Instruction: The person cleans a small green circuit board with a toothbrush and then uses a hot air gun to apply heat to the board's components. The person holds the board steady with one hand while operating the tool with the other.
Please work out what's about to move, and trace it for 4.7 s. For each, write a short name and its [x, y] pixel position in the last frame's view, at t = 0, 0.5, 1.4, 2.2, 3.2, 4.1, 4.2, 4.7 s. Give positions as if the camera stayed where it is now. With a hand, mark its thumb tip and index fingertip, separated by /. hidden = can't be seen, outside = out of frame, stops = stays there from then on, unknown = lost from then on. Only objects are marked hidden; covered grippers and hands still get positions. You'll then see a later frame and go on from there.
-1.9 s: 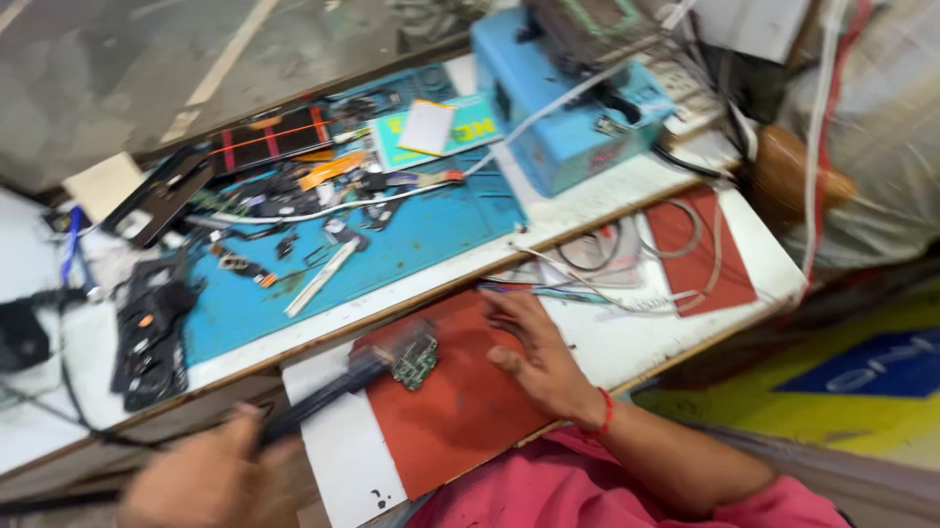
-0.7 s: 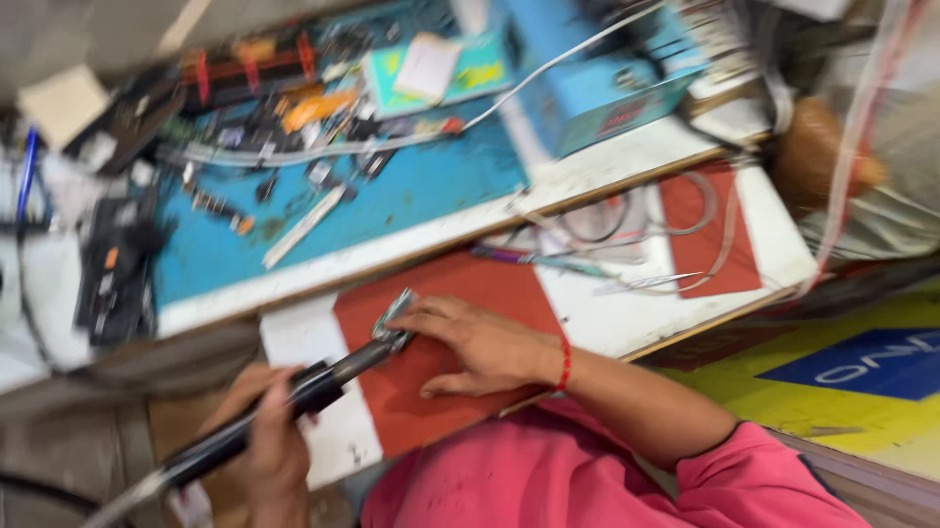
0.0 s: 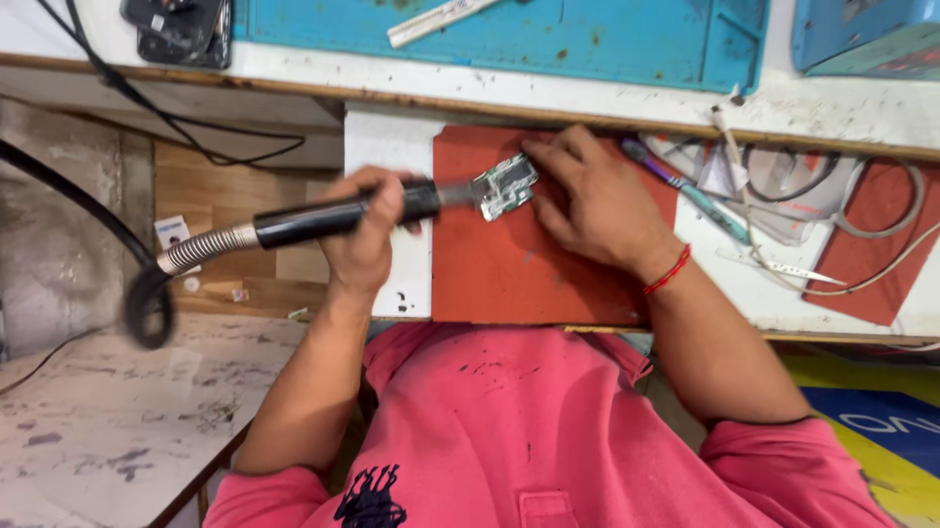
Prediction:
black hot air gun: [350, 214] [348, 229] [373, 223] [366, 191] [356, 194] [358, 200] [372, 215] [368, 226]
small green circuit board: [507, 186] [490, 181] [476, 202] [497, 178] stops
left hand: [383, 186]/[402, 180] [395, 218]/[401, 204] [371, 208]/[379, 194] [375, 185]/[382, 169] [404, 175]/[410, 169] [412, 181]/[415, 169] [419, 191]/[422, 176] [413, 201]/[417, 187]
right hand: [541, 201]/[528, 142] [531, 198]/[512, 148] [509, 222]/[496, 184] [924, 226]/outside [813, 198]/[869, 91] [527, 188]/[520, 152] stops

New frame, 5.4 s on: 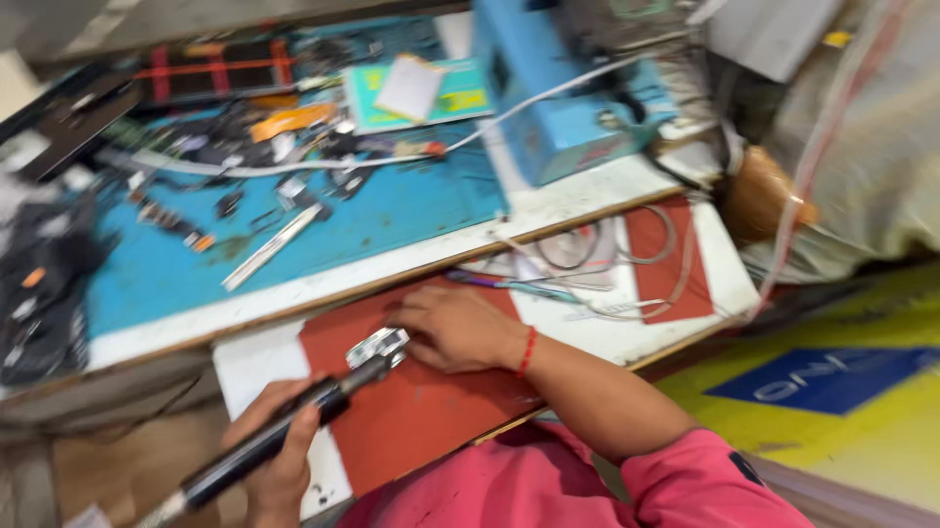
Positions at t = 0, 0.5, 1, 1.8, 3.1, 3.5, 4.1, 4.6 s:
black hot air gun: [264, 441] [290, 416] [255, 439] [262, 425] [257, 434] [273, 459] stops
left hand: [308, 401]/[303, 379] [300, 398]/[299, 380] [297, 398]/[292, 380] [300, 388]/[300, 371] [310, 398]/[308, 381] [316, 413]/[312, 397] [308, 413]/[308, 398] [318, 420]/[311, 404]

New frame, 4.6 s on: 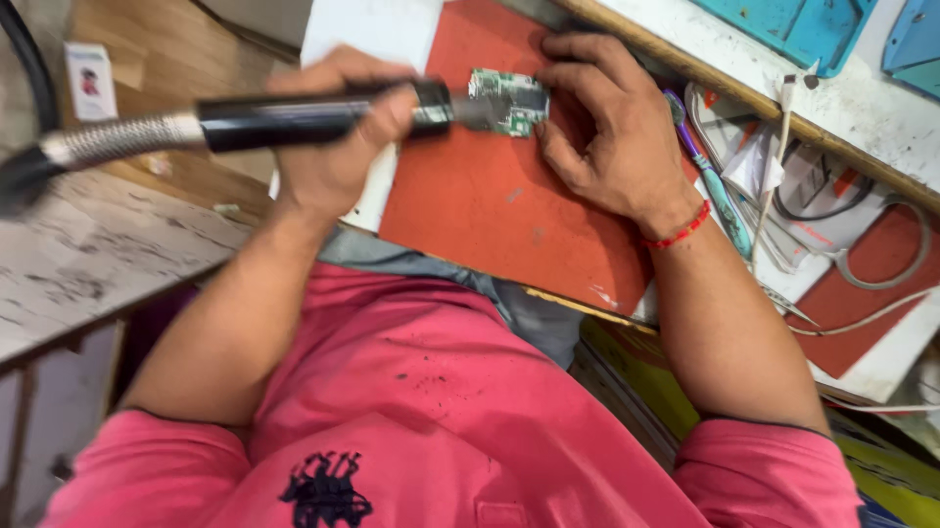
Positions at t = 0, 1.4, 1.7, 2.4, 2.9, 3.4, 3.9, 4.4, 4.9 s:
black hot air gun: [323, 117] [314, 119] [264, 119] [321, 115] [323, 129] [355, 140] [314, 123] [312, 110] [298, 100]
small green circuit board: [508, 103] [529, 109] [498, 103] [510, 96] [522, 88] [524, 101] [521, 97] [514, 102] [513, 99]
left hand: [411, 111]/[408, 89] [356, 112]/[360, 97] [333, 102]/[328, 87] [405, 98]/[396, 75] [365, 120]/[360, 97] [380, 115]/[370, 92] [385, 103]/[379, 77] [394, 101]/[388, 75] [379, 84]/[377, 61]
right hand: [550, 126]/[545, 77] [562, 143]/[564, 81] [541, 131]/[536, 72] [549, 121]/[550, 66] [554, 120]/[559, 59] [556, 133]/[556, 73] [556, 134]/[555, 79] [551, 129]/[553, 77] [551, 128]/[549, 72]

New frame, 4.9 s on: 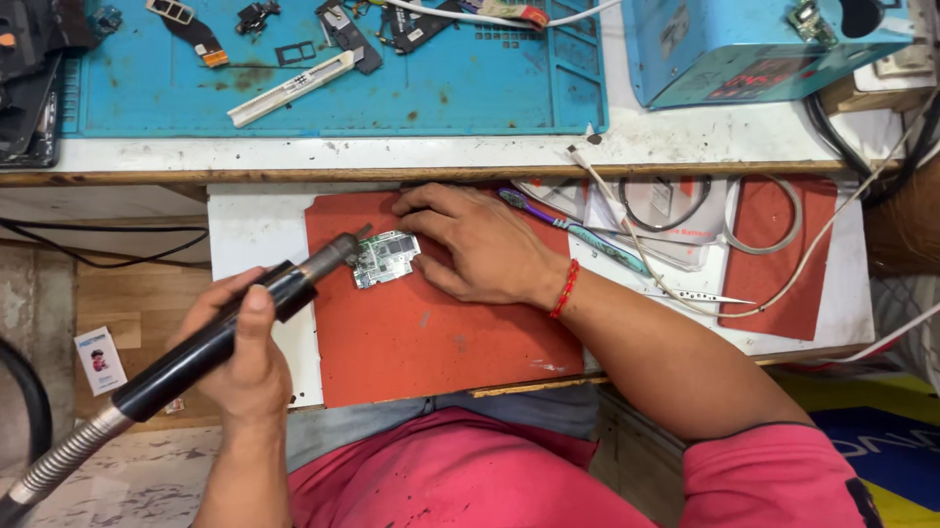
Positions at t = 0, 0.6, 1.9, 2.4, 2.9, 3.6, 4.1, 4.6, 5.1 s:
black hot air gun: [217, 340] [233, 357] [238, 345] [236, 342] [234, 339] [237, 340] [246, 336] [252, 337] [229, 330]
left hand: [272, 302]/[272, 280] [278, 310]/[275, 289] [291, 309]/[286, 293] [287, 304]/[284, 295] [292, 301]/[291, 289] [291, 308]/[289, 294] [296, 299]/[289, 281] [300, 293]/[285, 271] [286, 295]/[277, 278]

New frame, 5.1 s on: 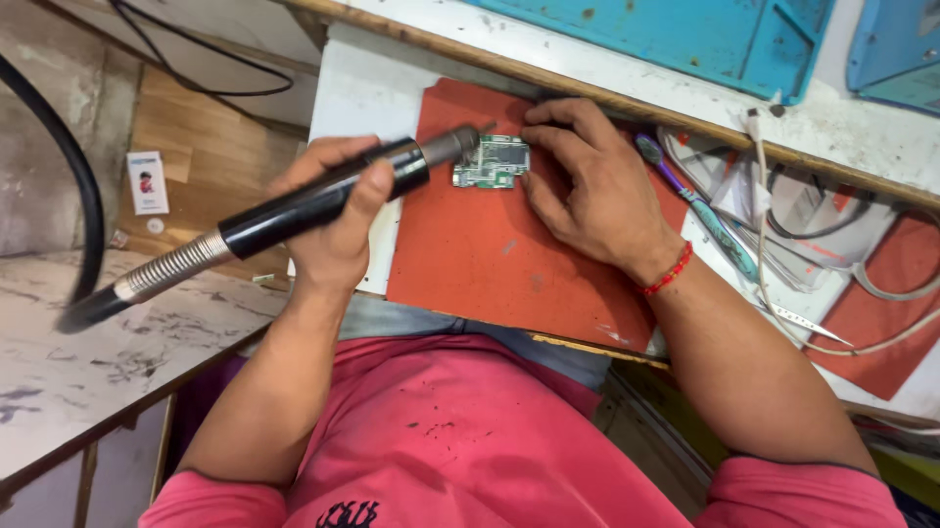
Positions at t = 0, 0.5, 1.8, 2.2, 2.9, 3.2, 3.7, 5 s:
black hot air gun: [323, 201] [331, 203] [342, 206] [352, 222] [353, 229] [342, 204] [344, 214] [340, 222]
left hand: [391, 185]/[381, 164] [405, 192]/[391, 162] [415, 195]/[397, 165] [409, 188]/[390, 165] [410, 189]/[393, 165] [415, 196]/[399, 170] [416, 199]/[402, 179] [393, 191]/[382, 166]

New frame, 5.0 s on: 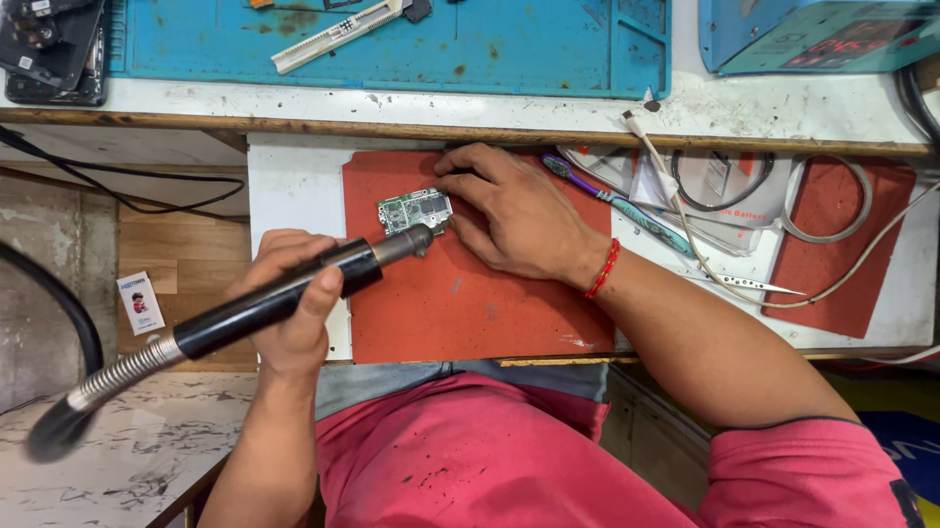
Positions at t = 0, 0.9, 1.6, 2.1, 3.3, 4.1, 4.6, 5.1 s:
black hot air gun: [279, 299] [266, 305] [274, 287] [291, 297] [266, 273] [283, 274] [255, 261] [281, 279]
small green circuit board: [414, 213] [416, 213] [417, 209] [410, 206] [411, 205] [393, 203] [362, 201] [362, 201]
left hand: [320, 260]/[310, 239] [300, 272]/[315, 249] [313, 251]/[317, 234] [330, 254]/[326, 232] [318, 244]/[318, 227] [321, 246]/[319, 227] [318, 232]/[316, 209] [325, 261]/[321, 243]
right hand: [457, 222]/[439, 183] [460, 216]/[441, 180] [459, 213]/[443, 177] [461, 215]/[440, 176] [461, 210]/[444, 172] [446, 213]/[421, 171] [400, 335]/[331, 286] [397, 214]/[325, 149]

